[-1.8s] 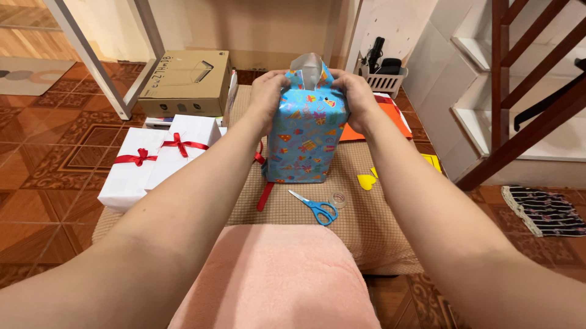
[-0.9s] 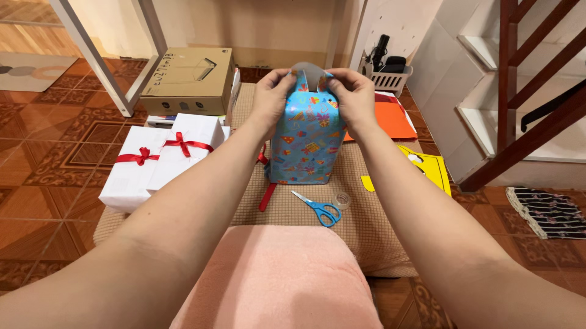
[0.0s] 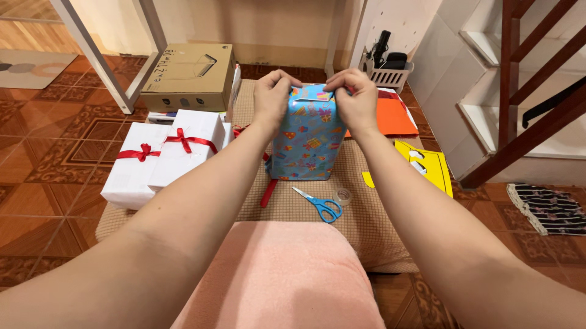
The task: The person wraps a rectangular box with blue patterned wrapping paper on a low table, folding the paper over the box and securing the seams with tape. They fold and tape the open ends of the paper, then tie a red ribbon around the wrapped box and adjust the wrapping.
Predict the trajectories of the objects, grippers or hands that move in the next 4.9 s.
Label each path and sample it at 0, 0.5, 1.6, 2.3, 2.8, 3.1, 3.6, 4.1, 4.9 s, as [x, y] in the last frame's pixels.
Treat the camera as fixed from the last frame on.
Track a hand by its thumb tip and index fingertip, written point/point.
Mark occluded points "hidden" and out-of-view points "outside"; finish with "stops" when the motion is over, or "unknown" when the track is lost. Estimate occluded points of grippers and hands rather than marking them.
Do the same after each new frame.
left hand: [287, 81]/[297, 86] [299, 74]/[292, 93] [296, 100]/[295, 89] [292, 97]/[291, 92] [298, 114]/[297, 100] [297, 118]/[294, 107] [298, 137]/[296, 122] [298, 122]/[290, 121] [302, 104]/[276, 106]
right hand: [340, 89]/[328, 88] [324, 107]/[325, 99] [324, 96]/[326, 91] [331, 99]/[327, 93] [322, 114]/[320, 103] [320, 120]/[319, 109] [302, 148]/[306, 109] [305, 139]/[317, 106] [317, 107]/[367, 92]

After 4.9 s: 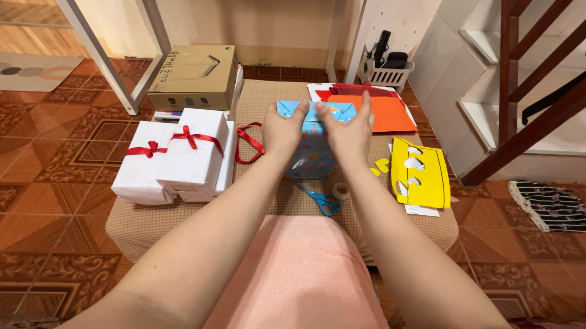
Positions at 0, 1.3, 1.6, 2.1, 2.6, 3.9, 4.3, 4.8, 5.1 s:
left hand: [306, 103]/[280, 105] [291, 100]/[275, 104] [310, 107]/[283, 116] [281, 100]/[271, 104] [290, 107]/[293, 96] [303, 131]/[297, 105] [312, 118]/[305, 88] [325, 130]/[313, 103] [304, 127]/[297, 105]
right hand: [321, 107]/[370, 91] [343, 105]/[351, 102] [321, 105]/[352, 104] [338, 106]/[351, 94] [325, 111]/[325, 104] [327, 152]/[323, 105] [330, 153]/[331, 106] [327, 149]/[329, 105] [333, 153]/[330, 105]

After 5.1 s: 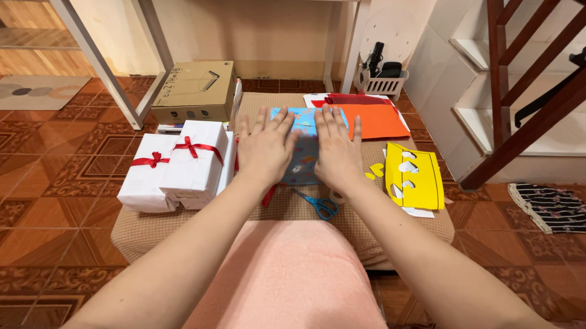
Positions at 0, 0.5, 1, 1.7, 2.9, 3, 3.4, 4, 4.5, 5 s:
roll of clear tape: [336, 196] [336, 196] [336, 196] [336, 196] [336, 196] [336, 196] [336, 196] [336, 196] [338, 195] [331, 180]
right hand: [326, 156]/[320, 111] [281, 119]/[294, 100] [307, 135]/[322, 106] [304, 139]/[309, 104] [322, 129]/[332, 105] [320, 131]/[333, 103] [306, 153]/[308, 121] [362, 148]/[357, 146] [338, 193]/[342, 186] [341, 178]/[341, 176]

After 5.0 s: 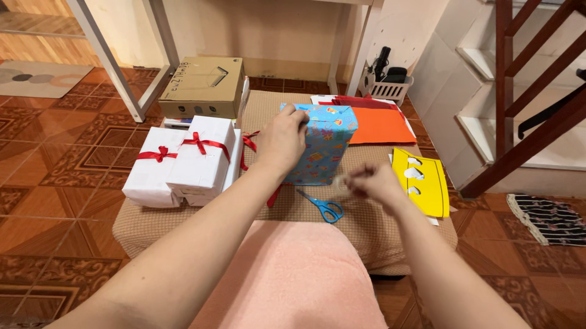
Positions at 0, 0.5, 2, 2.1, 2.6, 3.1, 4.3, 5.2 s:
roll of clear tape: [342, 183] [331, 105] [328, 111] [332, 112] [339, 113] [340, 113] [341, 105] [322, 91]
left hand: [306, 127]/[305, 121] [299, 123]/[294, 100] [304, 129]/[305, 122] [303, 129]/[305, 122] [302, 126]/[303, 117] [313, 135]/[320, 115] [317, 113]/[323, 94] [319, 98]/[316, 98]
right hand: [350, 180]/[350, 178] [340, 109]/[336, 97] [337, 110]/[331, 98] [340, 113]/[334, 100] [350, 117]/[335, 99] [350, 116]/[334, 98] [343, 104]/[344, 84] [333, 192]/[332, 188]

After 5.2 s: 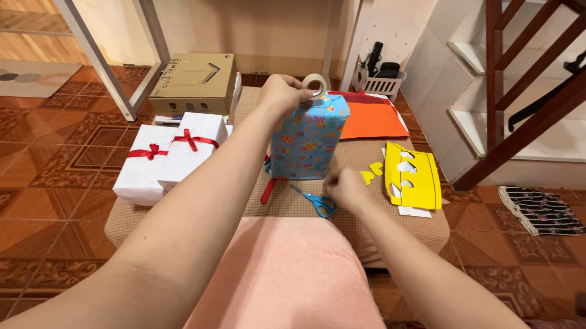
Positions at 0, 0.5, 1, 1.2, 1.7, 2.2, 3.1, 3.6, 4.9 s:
blue-handled scissors: [316, 200] [315, 202] [345, 131] [335, 128] [325, 128] [325, 130] [344, 196] stops
roll of clear tape: [314, 86] [316, 86] [318, 86] [317, 85] [317, 86] [314, 80] [315, 83] [321, 95] [343, 179]
left hand: [312, 94]/[308, 93] [313, 94]/[310, 93] [314, 93]/[310, 94] [313, 91]/[310, 93] [314, 92]/[308, 92] [310, 84]/[307, 90] [309, 85]/[308, 91] [316, 93]/[312, 98] [262, 118]/[257, 95]
right hand: [327, 187]/[326, 184] [325, 209]/[326, 204] [353, 148]/[361, 149] [338, 146]/[349, 147] [327, 143]/[338, 148] [330, 148]/[338, 147] [355, 177]/[357, 179] [330, 89]/[331, 85] [332, 145]/[338, 116]

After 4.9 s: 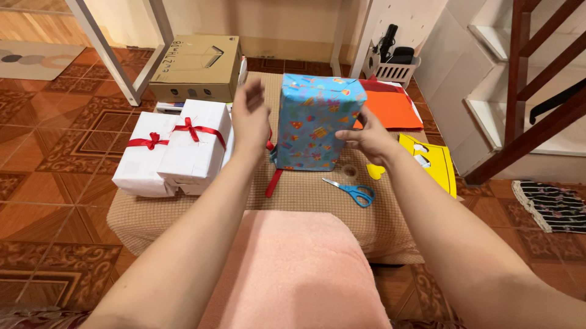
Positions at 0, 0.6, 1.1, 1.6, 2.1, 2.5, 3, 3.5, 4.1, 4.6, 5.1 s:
box wrapped in blue patterned paper: [315, 122] [321, 117] [315, 137] [312, 145] [310, 147] [307, 148] [305, 152] [308, 153] [318, 157] stops
left hand: [264, 105]/[259, 80] [272, 120]/[245, 106] [287, 138]/[264, 94] [282, 151]/[267, 112] [264, 139]/[261, 126] [261, 142]/[255, 136] [262, 151]/[253, 146] [266, 154]/[257, 143] [272, 150]/[273, 143] [265, 150]/[274, 140] [269, 158]/[269, 148]
right hand: [338, 135]/[345, 104] [350, 135]/[346, 132] [332, 160]/[325, 160] [327, 175]/[322, 178] [294, 130]/[288, 119] [286, 139]/[275, 126] [289, 149]/[270, 142] [294, 156]/[274, 139] [301, 156]/[289, 139] [334, 153]/[327, 135] [365, 171]/[368, 156]

